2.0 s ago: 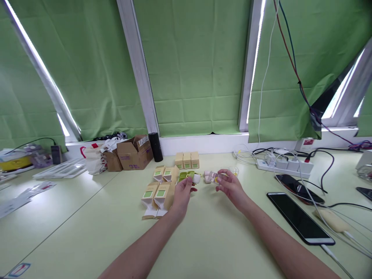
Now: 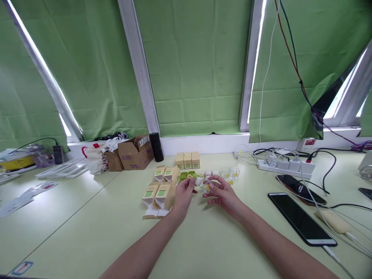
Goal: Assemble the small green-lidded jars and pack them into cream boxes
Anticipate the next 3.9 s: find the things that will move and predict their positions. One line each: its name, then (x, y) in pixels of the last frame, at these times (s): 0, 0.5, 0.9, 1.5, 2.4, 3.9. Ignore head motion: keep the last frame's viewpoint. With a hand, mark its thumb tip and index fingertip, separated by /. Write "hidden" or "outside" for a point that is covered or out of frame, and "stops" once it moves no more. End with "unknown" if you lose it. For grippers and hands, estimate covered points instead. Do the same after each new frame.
green lid with white insert: (194, 179) (195, 181) (197, 182) (199, 182) (201, 184) (205, 180)
left hand: (196, 177)/(198, 184) (196, 178)/(199, 185) (199, 180)/(200, 186) (203, 182)/(202, 181) stops
right hand: (209, 184)/(209, 181) (215, 178)/(208, 179) (216, 178)/(208, 179) (206, 190)/(207, 181) (204, 194)/(205, 180) (211, 184)/(208, 176)

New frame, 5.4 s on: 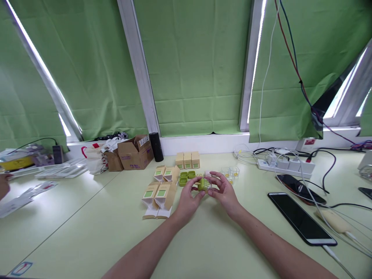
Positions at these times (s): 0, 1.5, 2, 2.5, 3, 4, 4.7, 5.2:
green lid with white insert: (202, 184) (203, 192) stops
small clear jar: (207, 184) (204, 199) stops
cream cardboard box: (164, 195) (164, 195) (164, 195) (170, 186) (172, 194) (196, 164) (212, 172) (203, 184)
left hand: (206, 190)/(202, 178) (204, 201)/(204, 188) (203, 200)/(203, 185) (172, 191)/(168, 184) (171, 200)/(168, 191) (193, 177)/(194, 170) (198, 184)/(199, 173) (195, 186)/(198, 177)
right hand: (207, 190)/(211, 174) (215, 183)/(215, 175) (214, 183)/(215, 176) (215, 182)/(215, 175) (215, 182)/(215, 175) (208, 183)/(207, 176) (212, 180)/(215, 172) (216, 190)/(207, 177)

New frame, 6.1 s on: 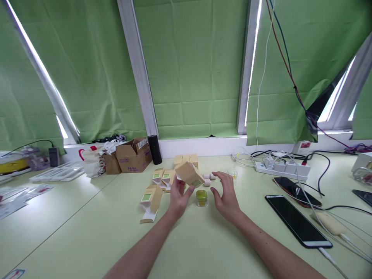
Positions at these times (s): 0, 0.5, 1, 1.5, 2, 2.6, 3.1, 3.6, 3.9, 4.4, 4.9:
cream cardboard box: (189, 174) (198, 178) (200, 181) (203, 180) (201, 181) (202, 181) (202, 182) (206, 180) (206, 180) (203, 180) (202, 181)
left hand: (194, 185)/(188, 173) (193, 179)/(188, 172) (195, 181)/(191, 176) (198, 189)/(194, 176) (200, 188)/(198, 178) (199, 187)/(199, 178) (200, 188)/(199, 179) (207, 200)/(202, 175) (210, 203)/(202, 174) (204, 193)/(199, 175) (201, 190)/(197, 177)
right hand: (214, 187)/(212, 175) (211, 190)/(207, 177) (210, 191)/(204, 180) (211, 187)/(206, 178) (209, 189)/(205, 178) (209, 190)/(205, 178) (208, 188)/(205, 179) (211, 184)/(209, 176) (211, 184)/(209, 176) (211, 187)/(207, 177) (210, 189)/(206, 179)

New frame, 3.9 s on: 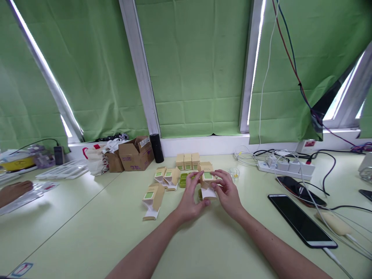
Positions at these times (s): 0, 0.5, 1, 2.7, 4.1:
left hand: (212, 201)/(204, 173) (206, 191)/(201, 173) (203, 188)/(199, 175) stops
right hand: (213, 182)/(211, 174) (213, 185)/(209, 176) (212, 188)/(208, 178) stops

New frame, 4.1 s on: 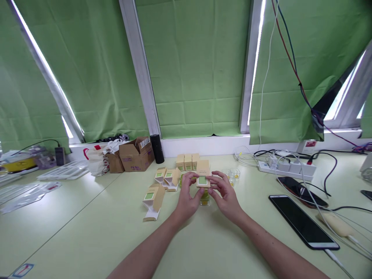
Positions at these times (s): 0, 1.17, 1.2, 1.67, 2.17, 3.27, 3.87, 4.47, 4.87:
green lid with white insert: (205, 194) (203, 193) (203, 193) (211, 190) (214, 189) (214, 189) (217, 181) (211, 179) (210, 179)
small clear jar: (205, 201) (204, 201) (204, 201) (211, 197) (213, 196) (214, 196) (216, 187) (208, 185) (207, 185)
cream cardboard box: (203, 177) (193, 173) (193, 173) (196, 183) (201, 191) (202, 191) (203, 195) (207, 201) (207, 202)
left hand: (203, 187)/(199, 177) (194, 178)/(189, 171) (193, 178)/(188, 171) (194, 189)/(193, 179) (198, 192)/(194, 179) (194, 188)/(195, 177) (192, 193)/(196, 179) (196, 195)/(201, 182) (195, 196)/(201, 182)
right hand: (210, 188)/(207, 178) (207, 198)/(201, 182) (207, 197)/(200, 183) (215, 198)/(209, 189) (218, 196)/(213, 188) (218, 197)/(213, 189) (220, 187)/(217, 180) (214, 185)/(211, 174) (214, 186)/(209, 177)

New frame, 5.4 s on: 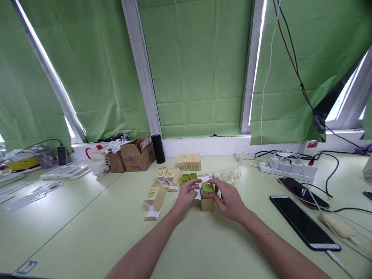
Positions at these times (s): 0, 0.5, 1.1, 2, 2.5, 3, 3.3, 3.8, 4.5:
green lid with white insert: (208, 188) (207, 192) (206, 194) (206, 196) stops
left hand: (196, 195)/(202, 182) (196, 196)/(202, 182) (197, 196)/(202, 182) (197, 196)/(202, 183) (197, 193)/(203, 182) (196, 189)/(202, 183) (199, 190)/(202, 183) (203, 191)/(200, 183) (205, 190)/(200, 183)
right hand: (213, 194)/(208, 186) (211, 197)/(208, 192) (210, 190)/(207, 193) (208, 192)/(206, 196) (217, 187)/(213, 183) (219, 187)/(215, 180) stops

